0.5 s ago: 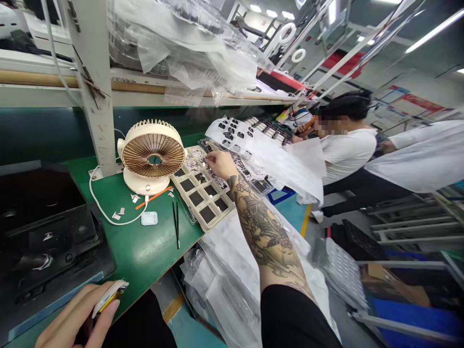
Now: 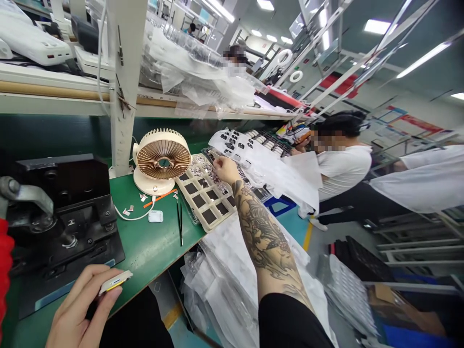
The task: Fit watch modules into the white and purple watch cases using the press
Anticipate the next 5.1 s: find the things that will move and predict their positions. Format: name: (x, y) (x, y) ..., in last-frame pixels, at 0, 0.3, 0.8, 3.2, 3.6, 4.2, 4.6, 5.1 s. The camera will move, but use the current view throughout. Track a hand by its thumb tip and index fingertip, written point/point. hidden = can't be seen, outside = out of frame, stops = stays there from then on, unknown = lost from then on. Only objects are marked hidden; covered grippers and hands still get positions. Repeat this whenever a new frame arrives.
white watch case with module: (116, 282) (120, 283) (124, 282) hidden (99, 282) (59, 287) (57, 292) (46, 295)
white watch back cover: hidden hidden hidden hidden (270, 301) (66, 284) (57, 289) (45, 294)
right hand: (208, 165)/(212, 165) (205, 163)/(209, 163) (209, 157)/(212, 159) (278, 334)/(279, 325) (270, 304)/(273, 290) (80, 286)/(61, 282) (81, 288)/(69, 271) (73, 279)/(75, 241)

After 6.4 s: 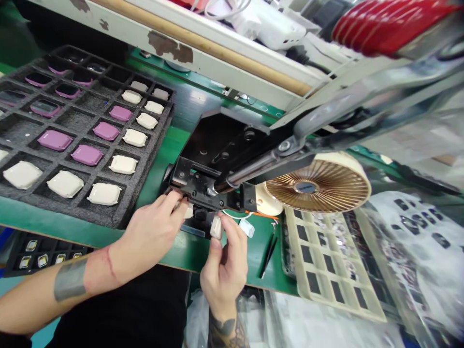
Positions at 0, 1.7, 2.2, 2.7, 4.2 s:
closed white watch case: (216, 227) (71, 117) stops
purple watch case with module: (45, 107) hidden hidden (177, 242) (178, 228)
black tweezers: (269, 254) hidden hidden (263, 263) (225, 255)
press lever with red handle: (392, 24) hidden (217, 201) stops

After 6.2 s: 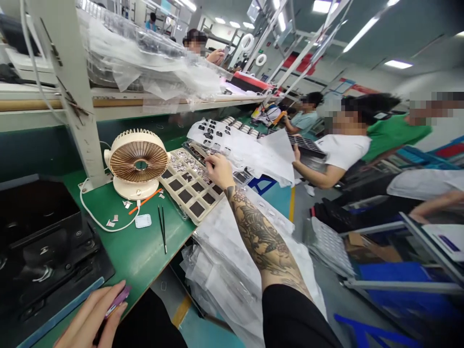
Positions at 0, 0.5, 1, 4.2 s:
purple watch case with module: hidden hidden (113, 308) (105, 296)
right hand: (209, 163)/(205, 161) (213, 157)/(218, 157) (225, 157)/(223, 158) (248, 242)/(249, 234)

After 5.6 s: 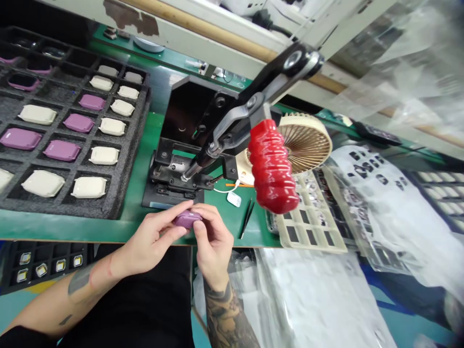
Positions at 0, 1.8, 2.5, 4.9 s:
white watch case with module: hidden (180, 182) (185, 190) hidden
white watch back cover: hidden (180, 182) (185, 190) hidden
purple watch case with module: (188, 221) (171, 219) (170, 214) hidden
purple watch back cover: (188, 218) (171, 218) (170, 213) hidden
black tweezers: (246, 218) (246, 218) (246, 218) (262, 268)
press lever with red handle: (273, 167) hidden (278, 175) (278, 175)
left hand: (183, 225)/(193, 204) (178, 233)/(175, 213) (167, 220)/(174, 199) unknown

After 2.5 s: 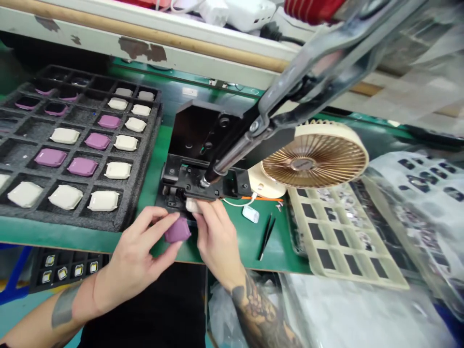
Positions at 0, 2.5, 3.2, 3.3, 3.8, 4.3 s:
white watch case with module: (193, 205) hidden (78, 116) stops
white watch back cover: (193, 205) hidden (78, 116) stops
purple watch case with module: (57, 109) hidden (174, 221) (176, 221) (176, 221) (171, 217)
black tweezers: (267, 236) (282, 301) (215, 246) (215, 247) (220, 236) (225, 239)
right hand: (199, 211)/(189, 197) (252, 255)/(251, 247) (203, 238)/(200, 230) (203, 239)/(200, 230) (208, 233)/(204, 228) (217, 238)/(214, 230)

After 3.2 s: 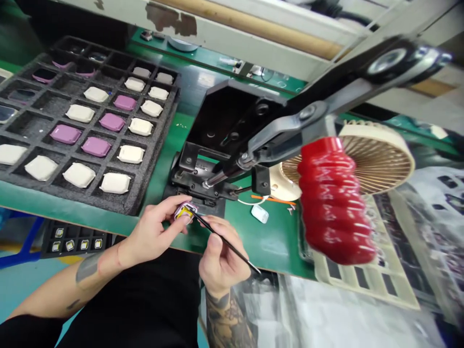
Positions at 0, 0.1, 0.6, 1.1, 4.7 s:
black tweezers: (225, 242) (225, 242) (231, 233) (236, 237) (307, 254)
right hand: (213, 232)/(211, 224) (212, 233)/(211, 225) (218, 228)/(214, 222) (227, 234)/(225, 225) (375, 290)/(372, 274)

